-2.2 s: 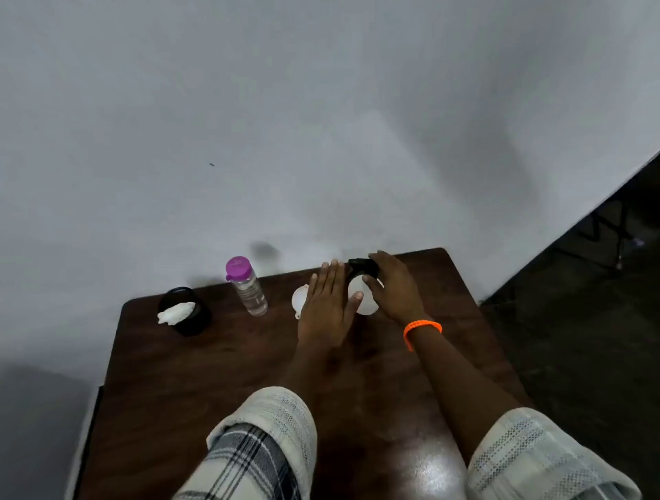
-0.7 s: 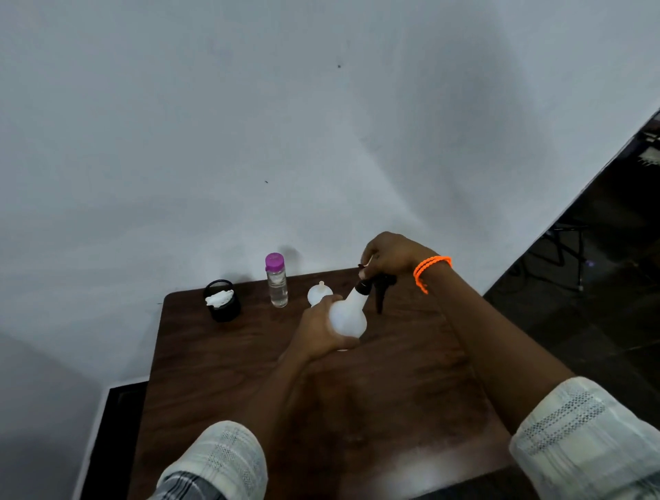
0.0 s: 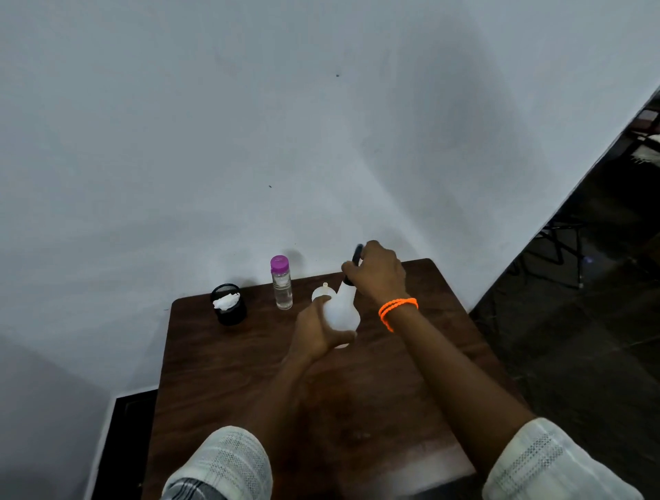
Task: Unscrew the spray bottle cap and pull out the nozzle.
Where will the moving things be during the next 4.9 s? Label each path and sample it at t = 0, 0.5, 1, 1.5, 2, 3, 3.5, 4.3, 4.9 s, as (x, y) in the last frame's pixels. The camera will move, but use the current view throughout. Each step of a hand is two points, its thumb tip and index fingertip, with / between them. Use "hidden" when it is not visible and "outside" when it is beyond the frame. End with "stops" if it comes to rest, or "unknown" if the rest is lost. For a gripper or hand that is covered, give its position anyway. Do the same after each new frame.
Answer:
white spray bottle body: (341, 314) (336, 319) (331, 323) (329, 319) (325, 324) (321, 341) (312, 340) (312, 347) (308, 356)
black spray nozzle with tube: (356, 263) (348, 276) (351, 277) (347, 269) (386, 247) (405, 258) (403, 270) (396, 286) (378, 310)
left hand: (354, 335)/(331, 300) (352, 344)/(327, 306) (346, 349)/(321, 307) (346, 342)/(316, 309) (338, 345)/(321, 321) (330, 369)/(318, 322) (321, 368)/(306, 322) (322, 372)/(302, 328) (320, 377)/(298, 341)
right hand: (347, 264)/(363, 262) (360, 257)/(353, 259) (361, 288)/(341, 266) (330, 281)/(356, 275) (371, 252)/(391, 246) (390, 257)/(402, 262) (392, 271)/(398, 275) (383, 286)/(392, 289) (364, 315)/(376, 318)

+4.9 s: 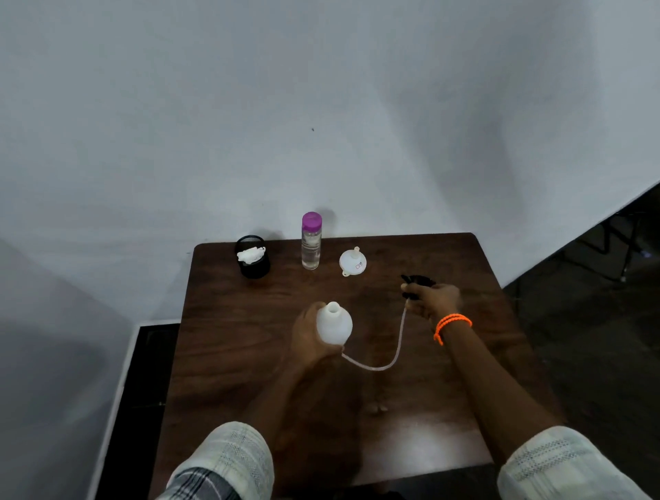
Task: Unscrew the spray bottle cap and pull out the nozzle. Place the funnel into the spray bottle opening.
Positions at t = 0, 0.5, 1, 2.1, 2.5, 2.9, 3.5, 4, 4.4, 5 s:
black spray nozzle with tube: (416, 286) (386, 315) (383, 318) stops
white funnel: (353, 262) (353, 262) (353, 262) (353, 262) (352, 258) (357, 266) (371, 262) (372, 287) (351, 300) (344, 308)
left hand: (345, 349)/(324, 307) (348, 353)/(328, 313) (352, 354)/(323, 307) (334, 284)/(331, 271) (350, 265)/(337, 254) (351, 273)/(338, 261) (354, 268)/(351, 254) (349, 288)/(351, 276) (324, 302)/(317, 284) (318, 312)/(315, 301)
right hand: (401, 291)/(414, 295) (371, 320)/(389, 323) (366, 324)/(393, 314) (367, 264)/(364, 266) (365, 251)/(363, 257) (366, 256)/(365, 265) (389, 254)/(382, 259) (385, 277)/(385, 276) (368, 295)/(368, 292) (360, 302)/(360, 300)

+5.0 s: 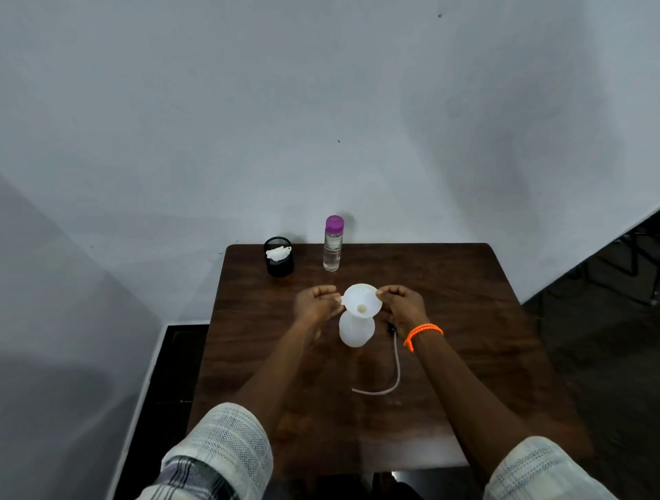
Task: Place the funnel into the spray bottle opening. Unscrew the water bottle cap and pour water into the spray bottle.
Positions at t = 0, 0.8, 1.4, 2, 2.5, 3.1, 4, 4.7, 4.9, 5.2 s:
clear water bottle: (332, 250) (332, 250) (334, 246) (367, 230) (377, 224) (383, 232) (384, 239) stops
purple bottle cap: (334, 224) (334, 224) (335, 223) (367, 185) (377, 163) (382, 168) (370, 176) (368, 183) (374, 183) (377, 182)
left hand: (339, 303)/(335, 294) (326, 270)/(322, 270) (346, 240)/(335, 230) (370, 194)/(359, 196) (380, 171)/(380, 155) (385, 173)/(372, 163) (389, 183)/(367, 169) (393, 183)/(383, 165) (382, 196)/(382, 172) (383, 193)/(379, 170)
right hand: (377, 296)/(377, 294) (368, 266)/(370, 268) (339, 252)/(338, 241) (359, 219)/(362, 212) (373, 209)/(371, 200) (374, 214)/(375, 204) (365, 226)/(372, 217) (364, 233)/(371, 222) (366, 231)/(373, 218) (368, 229)/(376, 216)

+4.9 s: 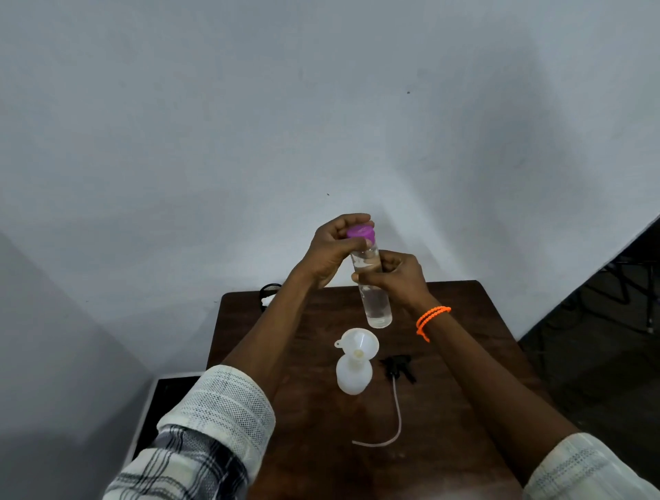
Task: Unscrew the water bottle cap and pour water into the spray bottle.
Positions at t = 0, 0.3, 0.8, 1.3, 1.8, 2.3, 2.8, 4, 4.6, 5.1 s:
clear water bottle: (371, 286) (374, 286) (375, 286) (377, 284) (376, 286) (380, 287) (382, 283) (401, 337) (404, 343) (406, 342)
purple bottle cap: (361, 234) (364, 233) (369, 236) (365, 234) (363, 235) (362, 237) (358, 227) (327, 356) stops
left hand: (369, 246)/(367, 224) (370, 243)/(365, 221) (368, 239)/(373, 218) (373, 248)/(366, 221) (377, 248)/(373, 219) (389, 234)/(370, 234) (379, 230)/(364, 220) (338, 346)/(335, 353) stops
right hand: (356, 279)/(362, 266) (358, 276)/(365, 264) (360, 277)/(366, 262) (360, 278)/(368, 262) (359, 281)/(367, 265) (361, 282)/(370, 268) (367, 283)/(374, 269) (395, 356)/(394, 330) (392, 353)/(395, 336) (394, 351)/(400, 340)

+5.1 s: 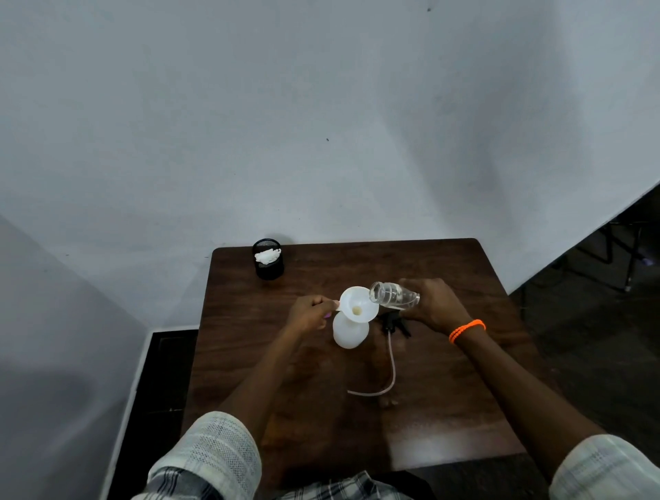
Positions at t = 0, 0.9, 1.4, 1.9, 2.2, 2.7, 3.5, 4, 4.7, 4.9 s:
clear water bottle: (407, 299) (415, 293) (419, 291) (421, 288) (421, 286) (422, 283) (426, 281) (429, 278) stops
right hand: (394, 308)/(400, 297) (401, 303)/(405, 276) (404, 300)/(405, 271) (409, 300)/(405, 271) (410, 299)/(403, 272) (411, 294)/(404, 269) (420, 297)/(409, 266) (423, 294)/(412, 267) stops

